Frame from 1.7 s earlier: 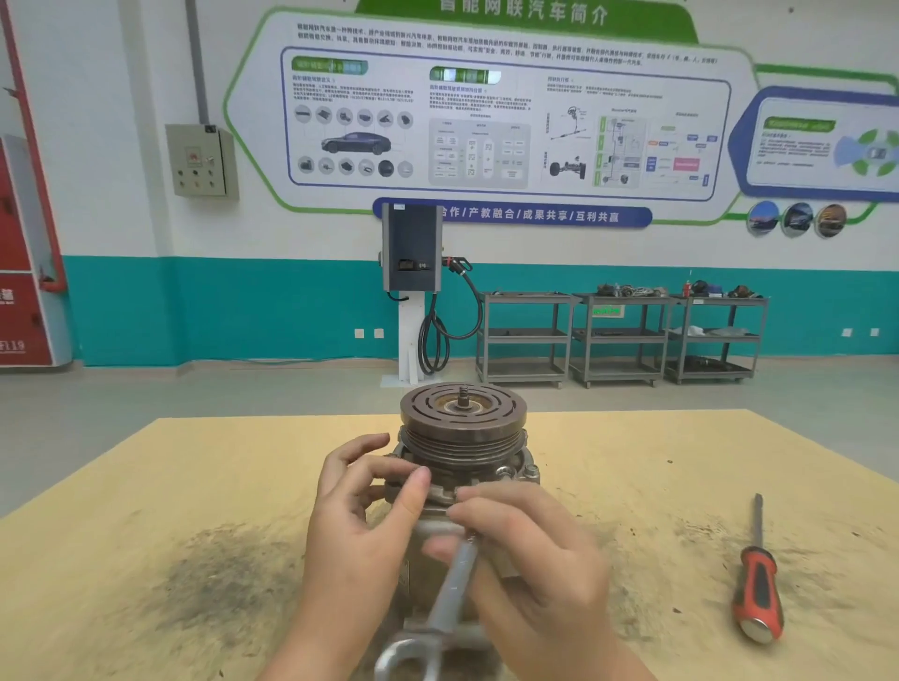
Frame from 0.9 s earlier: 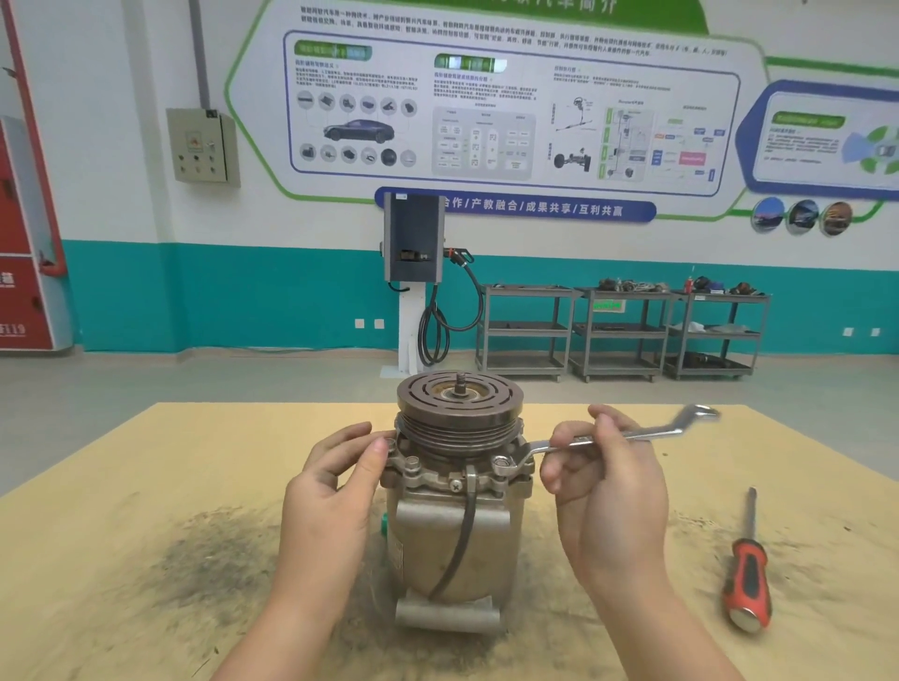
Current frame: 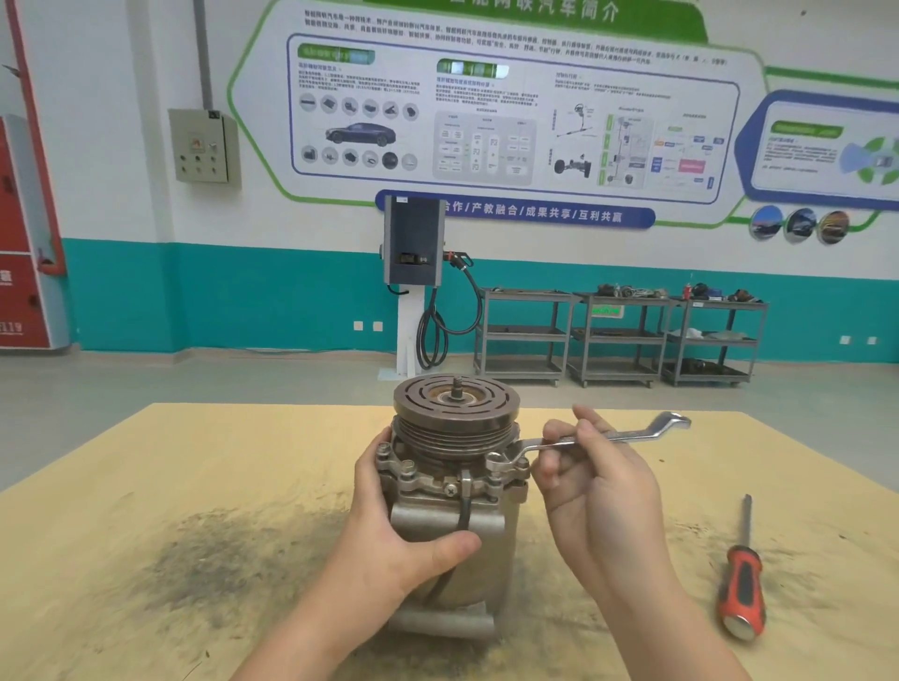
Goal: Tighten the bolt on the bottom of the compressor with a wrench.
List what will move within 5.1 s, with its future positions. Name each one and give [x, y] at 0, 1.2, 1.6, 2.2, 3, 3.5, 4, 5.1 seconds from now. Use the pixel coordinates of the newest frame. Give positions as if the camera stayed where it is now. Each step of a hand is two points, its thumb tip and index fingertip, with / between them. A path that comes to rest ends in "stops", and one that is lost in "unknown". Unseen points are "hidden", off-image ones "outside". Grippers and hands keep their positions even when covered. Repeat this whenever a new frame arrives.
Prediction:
silver offset ring wrench: [590, 440] [632, 444] [594, 458] [390, 491] [583, 442] [643, 516] [417, 466] [583, 431]
left hand: [485, 552]/[403, 421] [478, 539]/[401, 425] [477, 534]/[398, 425] [457, 519]/[399, 432] [495, 558]/[375, 427] [484, 544]/[391, 442] [471, 527]/[402, 433] [479, 552]/[390, 438]
right hand: [580, 425]/[577, 406] [605, 427]/[602, 409] [582, 438]/[594, 417] [410, 476]/[401, 465] [570, 433]/[575, 427] [604, 474]/[604, 464] [431, 458]/[421, 411] [575, 405]/[557, 394]

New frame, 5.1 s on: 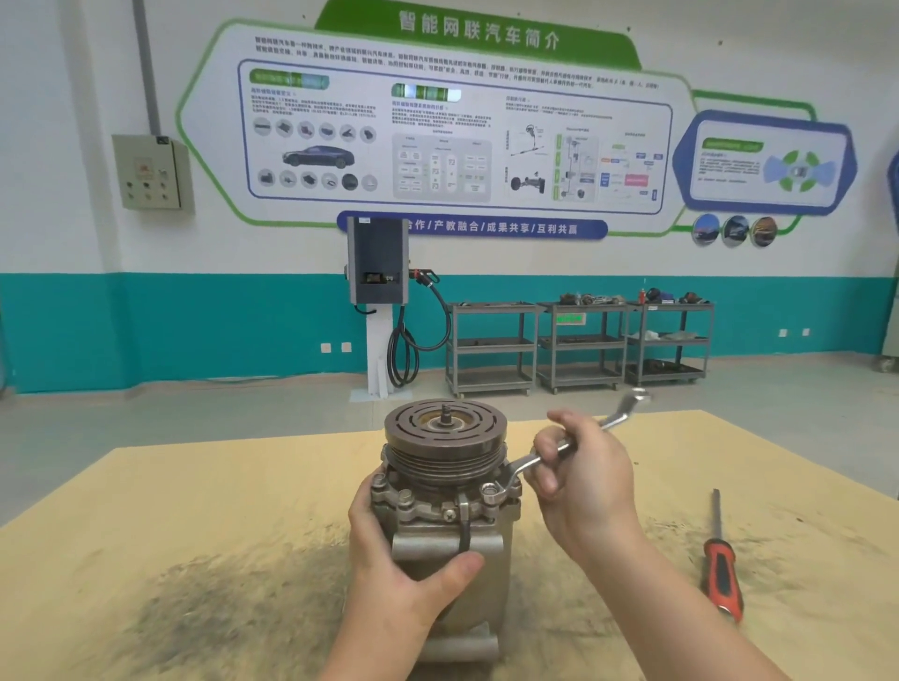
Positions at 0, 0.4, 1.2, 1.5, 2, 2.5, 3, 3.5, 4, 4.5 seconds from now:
silver offset ring wrench: [566, 445] [577, 470] [584, 465] [596, 457] [609, 495] [560, 519] [565, 452] [451, 605] [572, 456] [565, 619]
left hand: [481, 575]/[384, 469] [491, 567]/[390, 468] [490, 570]/[389, 470] [487, 560]/[390, 465] [485, 561]/[387, 468] [488, 556]/[390, 455] [480, 561]/[388, 464] [486, 553]/[385, 464] [482, 565]/[387, 471] [441, 542]/[364, 451]
right hand: [557, 421]/[539, 412] [563, 447]/[558, 433] [527, 439]/[513, 438] [577, 450]/[583, 430] [595, 472]/[595, 474] [492, 480]/[476, 481] [556, 441]/[557, 434] [436, 551]/[440, 539] [561, 444]/[563, 442] [517, 550]/[505, 540]

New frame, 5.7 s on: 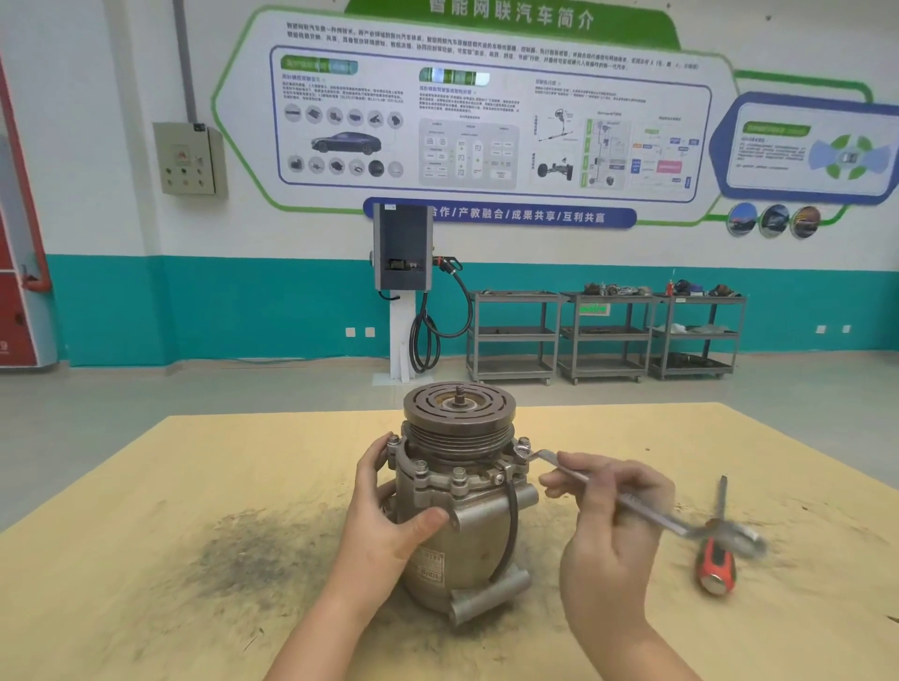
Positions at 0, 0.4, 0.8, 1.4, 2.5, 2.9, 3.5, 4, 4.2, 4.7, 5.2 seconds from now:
silver offset ring wrench: [629, 501] [606, 437] [579, 425] [578, 436] [581, 425] [602, 456] [613, 479] [613, 440] [582, 431] [480, 540] [620, 443]
left hand: [457, 519]/[398, 433] [490, 522]/[376, 424] [468, 511]/[380, 417] [468, 515]/[382, 419] [468, 516]/[382, 421] [470, 513]/[382, 420] [472, 513]/[385, 420] [468, 516]/[382, 421] [469, 517]/[381, 420] [479, 516]/[386, 419] [471, 511]/[385, 420]
right hand: [608, 460]/[602, 463] [559, 408]/[544, 409] [569, 419]/[570, 403] [577, 413]/[570, 420] [577, 416]/[575, 407] [592, 444]/[592, 441] [610, 431]/[596, 444] [597, 429]/[591, 413] [567, 414]/[561, 408] [463, 505]/[459, 498] [599, 438]/[592, 421]

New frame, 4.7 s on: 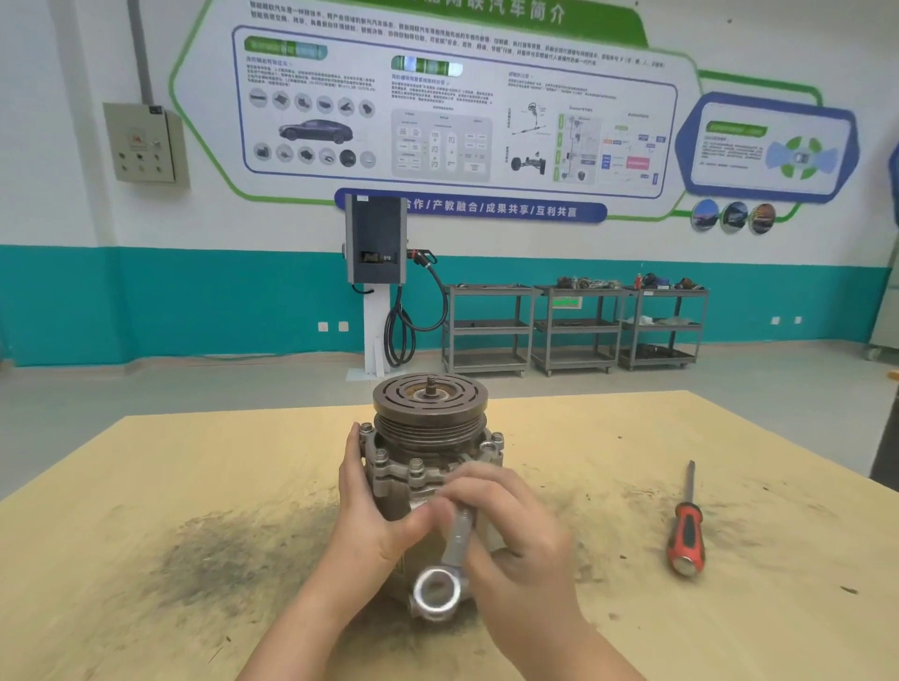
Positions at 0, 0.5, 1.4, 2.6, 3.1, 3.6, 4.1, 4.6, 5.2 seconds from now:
silver offset ring wrench: [459, 535] [597, 431] [537, 416] [587, 419] [570, 439] [568, 467] [566, 430] [592, 442] [594, 426]
left hand: [458, 510]/[360, 413] [450, 505]/[359, 415] [448, 511]/[362, 416] [408, 498]/[373, 424] [437, 512]/[381, 436] [435, 508]/[378, 439] [462, 518]/[375, 427] stops
right hand: [441, 500]/[437, 492] [576, 428]/[570, 411] [526, 414]/[533, 404] [579, 407]/[576, 401] [564, 420]/[556, 419] [522, 440]/[490, 438] [565, 411]/[547, 407] [578, 413]/[559, 418] [577, 405]/[590, 380]

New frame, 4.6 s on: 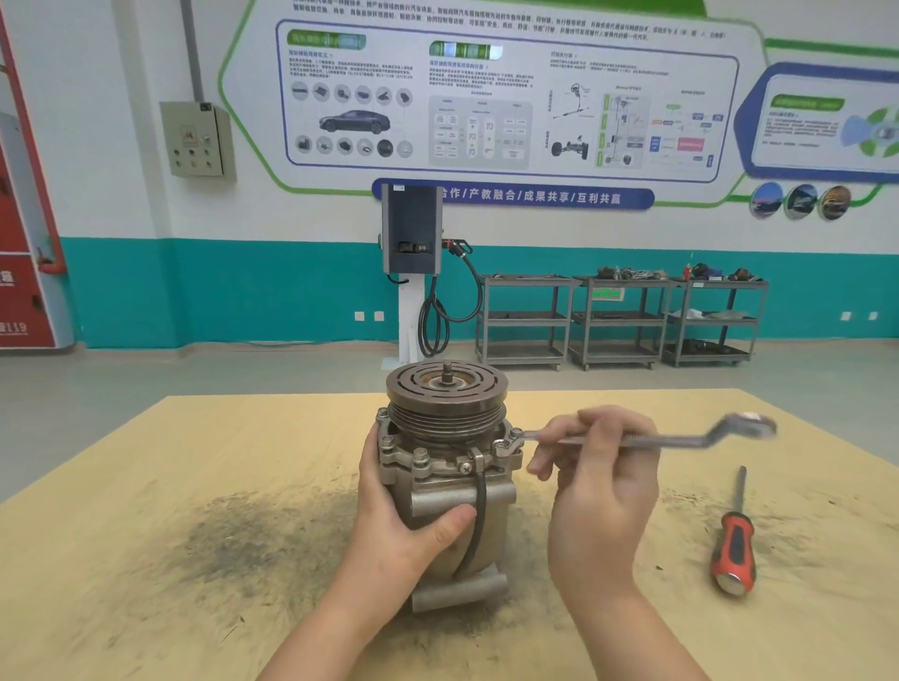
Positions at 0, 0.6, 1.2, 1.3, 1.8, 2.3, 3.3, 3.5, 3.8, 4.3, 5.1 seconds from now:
silver offset ring wrench: [625, 441] [629, 423] [570, 492] [474, 520] [601, 420] [630, 467] [604, 431] [458, 518] [581, 410] [547, 416] [528, 486]
metal compressor with pulley: [448, 486] [447, 485] [447, 486] [446, 489] [449, 488] [448, 486] [433, 478] [430, 477] stops
left hand: [476, 517]/[389, 412] [471, 516]/[385, 416] [474, 520]/[387, 415] [477, 521]/[392, 418] [476, 509]/[386, 417] [471, 508]/[382, 414] [379, 449]/[358, 416] [422, 477]/[373, 421] [467, 482]/[349, 416] [439, 477]/[354, 409] [454, 476]/[366, 409]
right hand: [610, 408]/[587, 413] [609, 400]/[625, 372] [526, 452]/[504, 450] [455, 473]/[458, 466] [602, 399]/[588, 395] [611, 429]/[578, 429] [595, 400]/[567, 408] [422, 473]/[429, 467] [526, 368]/[495, 381] [549, 395]/[546, 387] [497, 445]/[477, 435]

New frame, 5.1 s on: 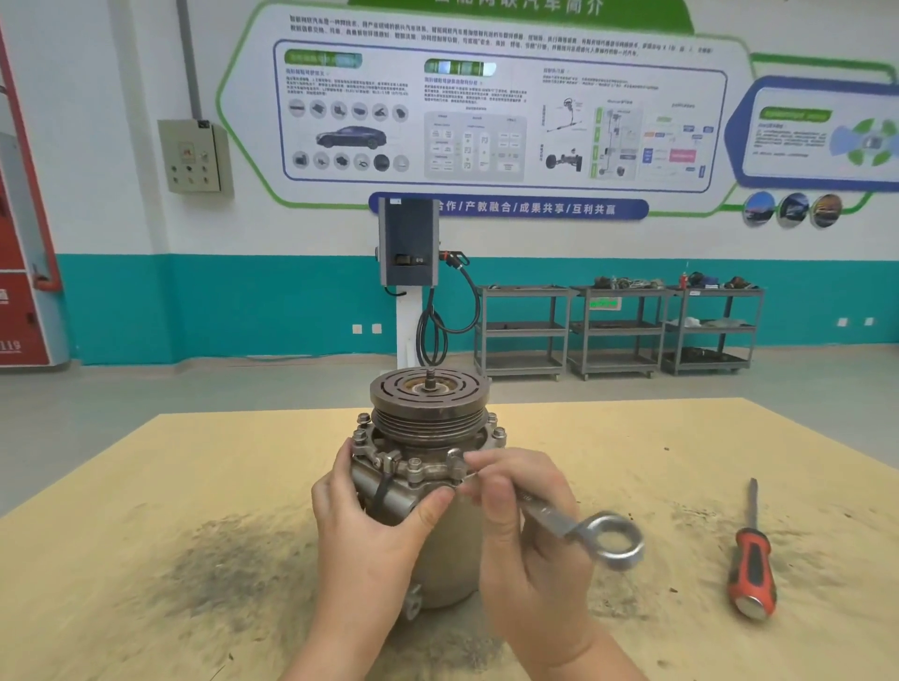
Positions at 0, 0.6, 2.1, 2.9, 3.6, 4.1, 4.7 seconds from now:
silver offset ring wrench: [537, 510] [540, 433] [537, 431] [611, 447] [578, 438] [612, 446] [648, 494]
metal compressor with pulley: [428, 491] [428, 488] [428, 491] [430, 493] [456, 514] [443, 517] [441, 513]
left hand: [456, 496]/[362, 425] [425, 494]/[347, 419] [457, 510]/[340, 426] [479, 505]/[345, 441] [445, 538]/[400, 409] [523, 507]/[388, 452] [495, 524]/[364, 433]
right hand: [501, 466]/[480, 454] [534, 416]/[529, 408] [541, 415]/[532, 410] [608, 415]/[576, 417] [601, 403]/[568, 411] [633, 415]/[610, 423] [618, 458]/[587, 452]

